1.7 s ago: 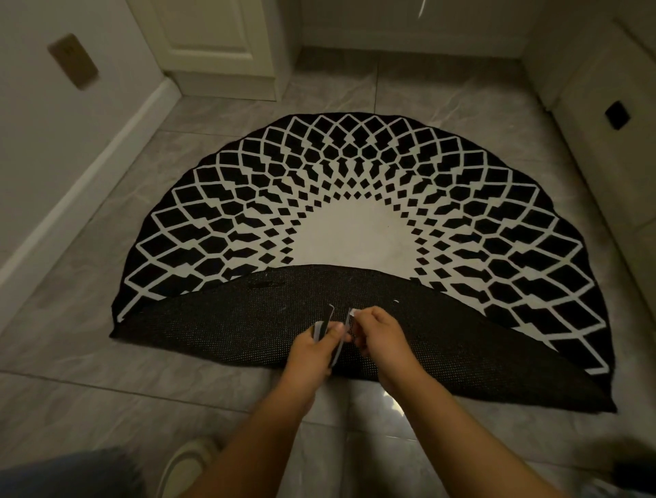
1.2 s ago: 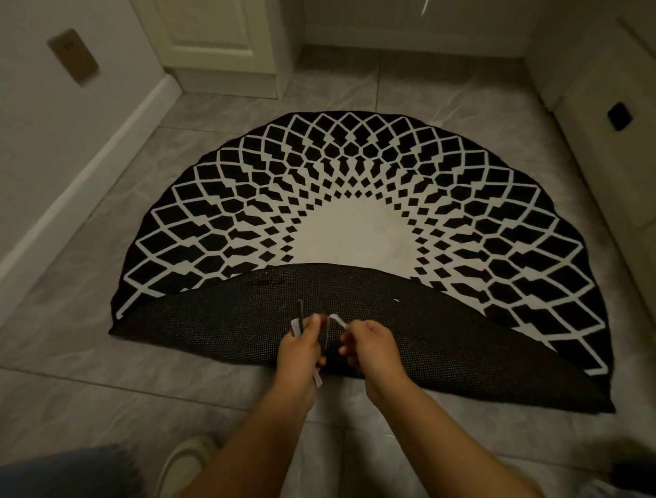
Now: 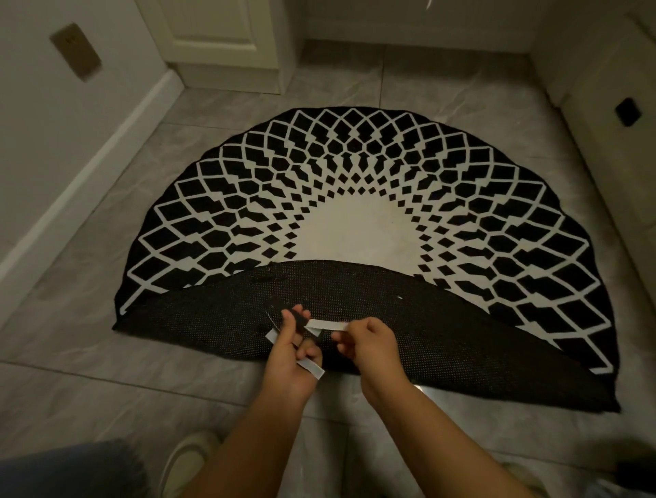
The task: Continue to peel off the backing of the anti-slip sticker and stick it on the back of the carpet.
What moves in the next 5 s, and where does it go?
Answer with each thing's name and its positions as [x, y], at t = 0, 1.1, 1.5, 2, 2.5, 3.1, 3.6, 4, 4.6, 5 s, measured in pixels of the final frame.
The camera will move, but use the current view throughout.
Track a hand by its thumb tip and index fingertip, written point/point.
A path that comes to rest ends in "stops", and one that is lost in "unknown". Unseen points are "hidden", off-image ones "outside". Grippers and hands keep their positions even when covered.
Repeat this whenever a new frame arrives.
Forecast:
black anti-slip strip: [303, 325] [341, 325] [331, 332] [328, 327] [299, 303] [273, 276] stops
black anti-slip strip: [275, 323] [314, 324] [310, 325] [283, 318] [259, 295] [244, 273] [248, 274] [249, 275] [271, 276] [325, 296]
white backing papers: [328, 325] [361, 320] [373, 318] [379, 315] [348, 295] hidden hidden hidden hidden [355, 290]
left hand: [289, 311]/[301, 309] [335, 340]/[325, 326] [333, 345]/[317, 327] [303, 327]/[299, 323] [278, 302]/[277, 299] [255, 280]/[252, 280] [255, 279]/[253, 282] [254, 280]/[244, 281] [276, 274]/[279, 276] [328, 299]/[336, 305]
right hand: [349, 327]/[345, 328] [348, 305]/[350, 315] [348, 321]/[348, 323] [357, 314]/[356, 312] [326, 299]/[331, 300] [294, 271]/[298, 276] [295, 273]/[300, 276] [297, 273]/[306, 274] [304, 266]/[300, 271] [338, 283]/[333, 286]

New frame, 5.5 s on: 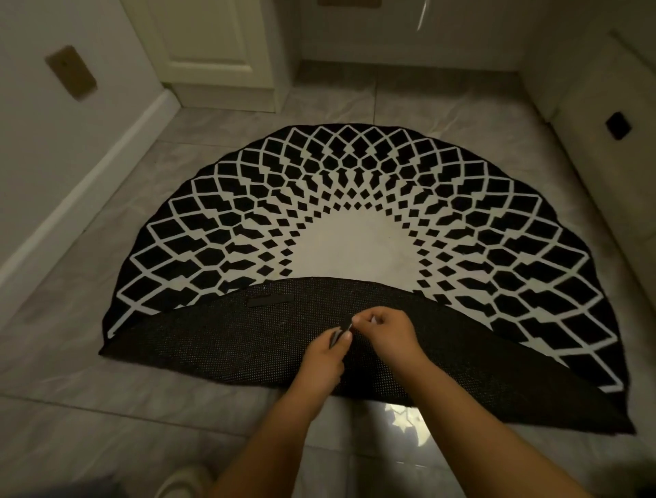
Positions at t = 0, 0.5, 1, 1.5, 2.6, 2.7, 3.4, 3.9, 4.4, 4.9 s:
black anti-slip strip: [340, 334] [339, 340] [324, 352] [343, 356] [341, 341] [342, 340] [346, 345] [338, 339] [347, 331] [346, 321]
black anti-slip strip: hidden hidden [319, 374] [336, 377] hidden hidden hidden [290, 349] [293, 338] [299, 313]
white backing papers: [373, 320] [360, 327] [346, 333] [359, 351] [381, 319] [380, 324] [382, 326] [387, 321] [402, 317] [393, 315]
left hand: [349, 331]/[358, 337] [343, 333]/[350, 345] [307, 327]/[328, 337] [330, 332]/[348, 342] [345, 345]/[350, 340] [347, 353]/[350, 346] [337, 335]/[347, 335] [300, 313]/[319, 320] [318, 329]/[319, 336] [323, 316]/[322, 323]
right hand: [355, 316]/[350, 319] [347, 326]/[346, 335] [351, 327]/[349, 339] [359, 311]/[359, 318] [356, 317]/[361, 331] [354, 326]/[360, 337] [357, 333]/[359, 338] [368, 326]/[364, 328] [378, 322]/[375, 323] [372, 319]/[373, 320]

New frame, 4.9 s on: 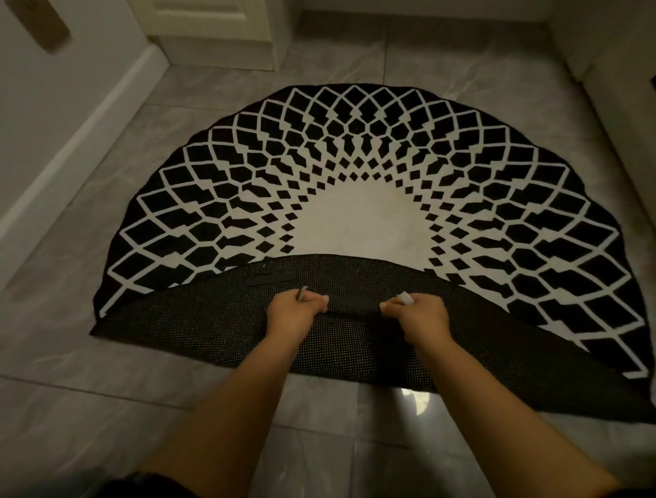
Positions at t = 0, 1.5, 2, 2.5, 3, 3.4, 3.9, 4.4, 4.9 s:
black anti-slip strip: [354, 305] [346, 275] stops
black anti-slip strip: [301, 295] [317, 265] [311, 264] [337, 285] [351, 292] [359, 325] [355, 329] [362, 329] [353, 317]
white backing papers: [405, 298] [380, 265] [397, 259] [366, 270] [379, 276] [383, 288] [383, 291] [381, 291] [415, 280]
left hand: [327, 298]/[326, 306] [324, 271]/[321, 277] [321, 248]/[319, 263] [337, 278]/[342, 284] [351, 298]/[351, 286] [352, 307]/[359, 299] [347, 307]/[357, 299] [358, 315]/[365, 302] [342, 312]/[348, 304]
right hand: [382, 302]/[383, 303] [369, 272]/[374, 276] [383, 263]/[384, 263] [347, 269]/[350, 280] [359, 281]/[361, 290] [361, 291]/[357, 299] [365, 297]/[360, 302] [356, 290]/[361, 301] [396, 276]/[390, 277]

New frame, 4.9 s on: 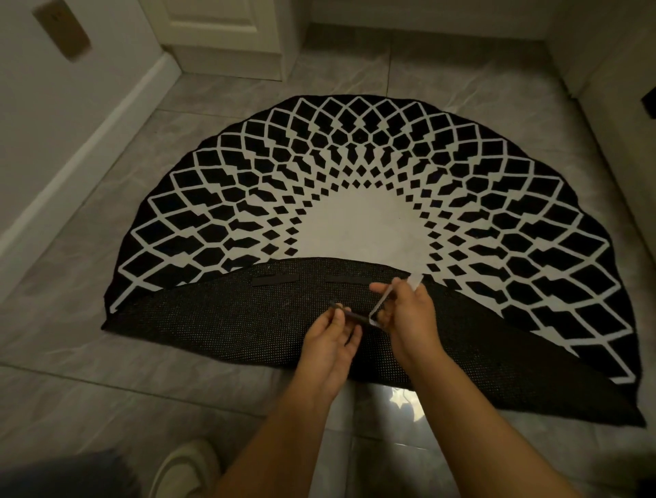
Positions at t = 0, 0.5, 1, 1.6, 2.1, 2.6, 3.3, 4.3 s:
black anti-slip strip: [354, 316] [350, 313] [360, 312] [363, 311] [370, 310] [403, 309] [419, 291] [416, 289]
white backing papers: [412, 282] [430, 286] [398, 290] [398, 298] [412, 298] [436, 315] [447, 294] [446, 297]
left hand: [343, 312]/[349, 304] [334, 310]/[338, 301] [340, 315]/[341, 303] [348, 303]/[351, 292] [340, 304]/[339, 301] [379, 298]/[380, 295] [399, 284]/[397, 284] [390, 288]/[390, 294]
right hand: [394, 279]/[389, 279] [396, 282]/[411, 276] [377, 293]/[378, 300] [379, 304]/[381, 306] [393, 301]/[395, 307] [423, 315]/[425, 324] [438, 295]/[441, 301] [441, 297]/[439, 309]

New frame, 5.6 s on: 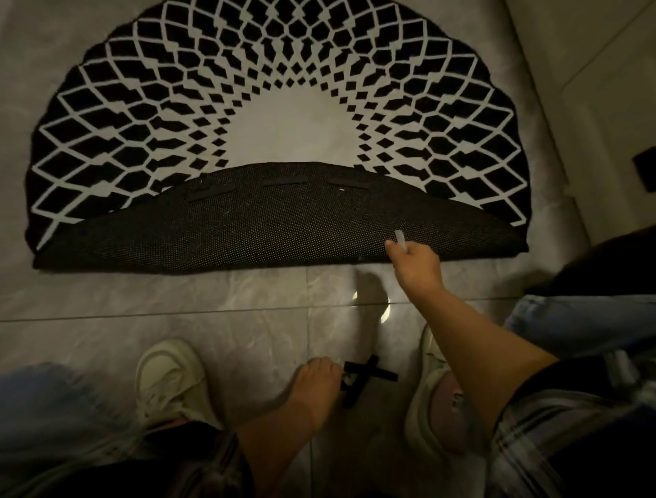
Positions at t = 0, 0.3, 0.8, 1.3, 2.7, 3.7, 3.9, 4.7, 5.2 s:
black anti-slip strip: hidden hidden hidden hidden [338, 180] [328, 190] [327, 190] [331, 190] [335, 190]
bunch of black anti-slip strips: [365, 376] [365, 376] [382, 367] [340, 303] [313, 194] [292, 165] [305, 170] [307, 176] [296, 170]
white backing papers: [401, 240] [398, 243] [423, 253] [406, 230] [375, 164] [367, 158] [361, 160] [357, 161] [351, 163]
left hand: [330, 377]/[335, 366] [328, 364]/[332, 358] [366, 360]/[365, 351] [347, 307]/[343, 296] [331, 197]/[333, 201] [318, 175]/[314, 172] [332, 187]/[325, 177] [333, 189]/[328, 182] [322, 179]/[318, 174]
right hand: [390, 240]/[395, 264] [387, 243]/[393, 266] [414, 253]/[417, 275] [392, 230]/[394, 248] [355, 162]/[352, 165] [345, 159]/[345, 166] [340, 162]/[341, 170] [336, 163]/[330, 168] [328, 166]/[326, 174]

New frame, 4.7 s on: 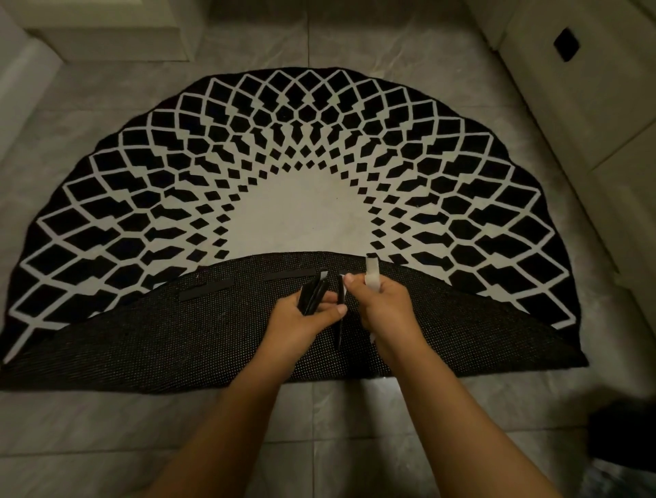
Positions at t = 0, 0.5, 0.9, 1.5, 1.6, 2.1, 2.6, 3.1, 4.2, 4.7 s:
black anti-slip strip: [341, 308] [346, 309] [339, 309] [332, 307] [330, 307] [327, 303] [327, 309] [328, 311] [331, 309] [332, 305]
bunch of black anti-slip strips: [313, 294] [299, 289] [297, 292] [288, 297] [284, 297] [290, 299] [291, 299] [288, 299] [273, 313] [263, 314]
white backing papers: [372, 274] [365, 277] [358, 278] [354, 279] [359, 278] [354, 285] [360, 280] [359, 278] [393, 308] [412, 317]
left hand: [344, 308]/[338, 297] [331, 296]/[326, 289] [326, 299]/[327, 285] [319, 301]/[321, 296] [316, 298]/[319, 295] [323, 302]/[320, 291] [323, 308]/[325, 299] [316, 304]/[322, 302] [298, 302]/[298, 301] [286, 297]/[285, 299]
right hand: [347, 277]/[340, 281] [338, 282]/[335, 289] [335, 284]/[329, 296] [329, 284]/[324, 293] [335, 281]/[328, 290] [324, 288]/[323, 290] [342, 285]/[336, 294] [349, 273]/[345, 287] [390, 294]/[385, 289] [420, 301]/[413, 297]

